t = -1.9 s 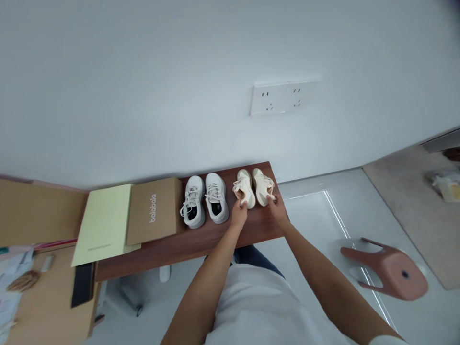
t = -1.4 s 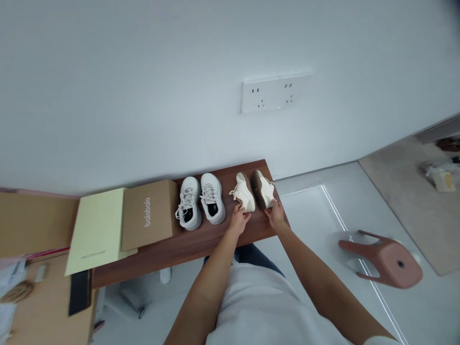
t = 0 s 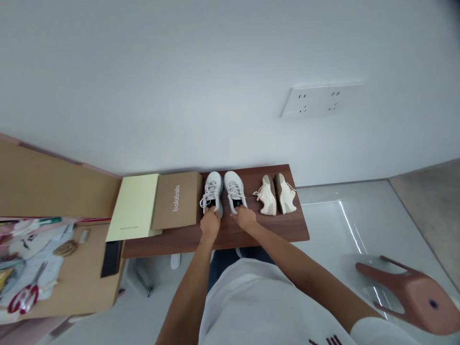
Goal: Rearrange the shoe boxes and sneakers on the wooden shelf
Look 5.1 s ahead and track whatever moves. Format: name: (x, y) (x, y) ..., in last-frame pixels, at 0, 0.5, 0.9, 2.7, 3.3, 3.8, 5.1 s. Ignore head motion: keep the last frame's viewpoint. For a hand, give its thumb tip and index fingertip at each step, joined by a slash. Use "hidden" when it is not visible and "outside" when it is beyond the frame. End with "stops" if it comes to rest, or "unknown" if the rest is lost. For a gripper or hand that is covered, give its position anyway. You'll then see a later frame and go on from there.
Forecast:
white sneaker with gray sole: (213, 194) (224, 199) (225, 203) (224, 207) stops
white sneaker with gray sole: (235, 193) (248, 201) (249, 204) (248, 208) stops
brown balabala shoe box: (177, 199) (177, 199) (177, 199) (177, 205) (192, 203) stops
left hand: (217, 212)/(218, 210) (218, 213)/(217, 212) (219, 219)/(218, 216) (192, 245)/(200, 233) (174, 229)/(172, 219) (112, 232)/(114, 233) (127, 252)/(134, 235)
right hand: (231, 215)/(233, 214) (250, 214)/(250, 219) (255, 219)/(255, 220) (198, 224)/(189, 226) (212, 223)/(208, 227) (144, 236)/(150, 232) (157, 228)/(156, 226)

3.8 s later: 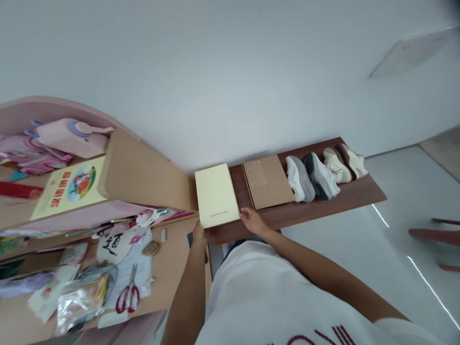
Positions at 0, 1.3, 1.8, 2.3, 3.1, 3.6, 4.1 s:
pale yellow shoe box: (216, 195) (221, 194) (226, 193) (222, 195) stops
left hand: (203, 219)/(204, 220) (234, 228)/(230, 215) (213, 220)/(213, 217) (208, 223)/(206, 219) unknown

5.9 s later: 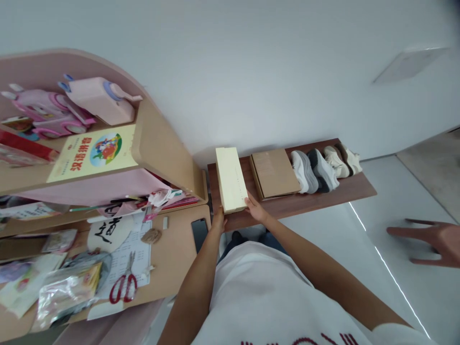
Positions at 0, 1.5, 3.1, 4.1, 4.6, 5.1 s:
brown balabala shoe box: (274, 173) (274, 173) hidden (264, 166) stops
left hand: (222, 204)/(224, 206) (217, 210)/(211, 207) unknown
right hand: (244, 198)/(242, 190) (244, 200)/(244, 200) unknown

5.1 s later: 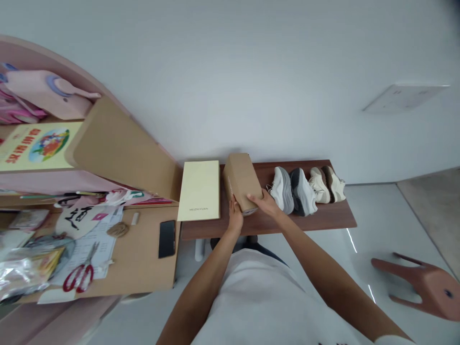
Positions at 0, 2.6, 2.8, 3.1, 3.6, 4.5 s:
white sneaker with gray sole: (282, 191) (282, 191) (282, 191) (281, 188) (280, 185) (266, 181)
left hand: (236, 202)/(233, 195) (234, 201)/(221, 197) (235, 203)/(221, 198) (266, 214)/(261, 200) (274, 209)/(275, 204) (274, 202)/(276, 199)

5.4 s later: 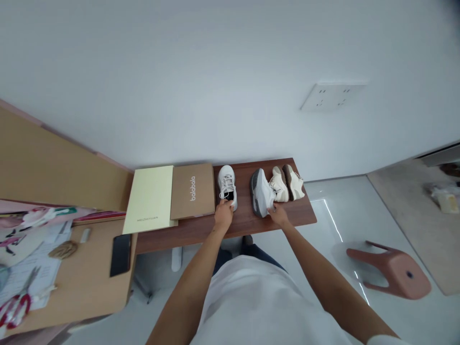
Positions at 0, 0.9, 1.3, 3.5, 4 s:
small cream sneaker: (279, 185) (279, 185) (279, 185) (265, 183) (265, 183)
small cream sneaker: (294, 182) (294, 182) (294, 182) (286, 182) (284, 177)
white sneaker with gray sole: (262, 194) (249, 184) (248, 185) stops
right hand: (269, 210)/(270, 207) (246, 202)/(247, 199) (252, 207)/(247, 201) (288, 192)/(289, 190) (281, 191)/(280, 187)

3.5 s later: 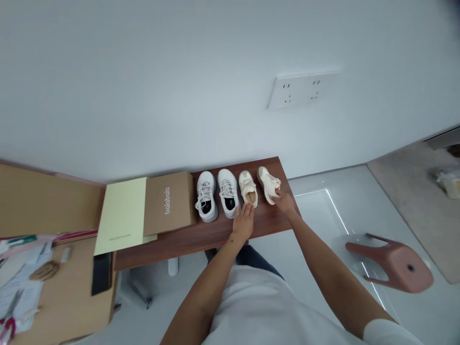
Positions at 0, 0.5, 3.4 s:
small cream sneaker: (270, 185) (267, 181) (280, 186)
left hand: (251, 220)/(255, 206) (249, 222)/(255, 207) (208, 249)/(209, 242)
right hand: (272, 197)/(274, 193) (265, 196)/(264, 191) unknown

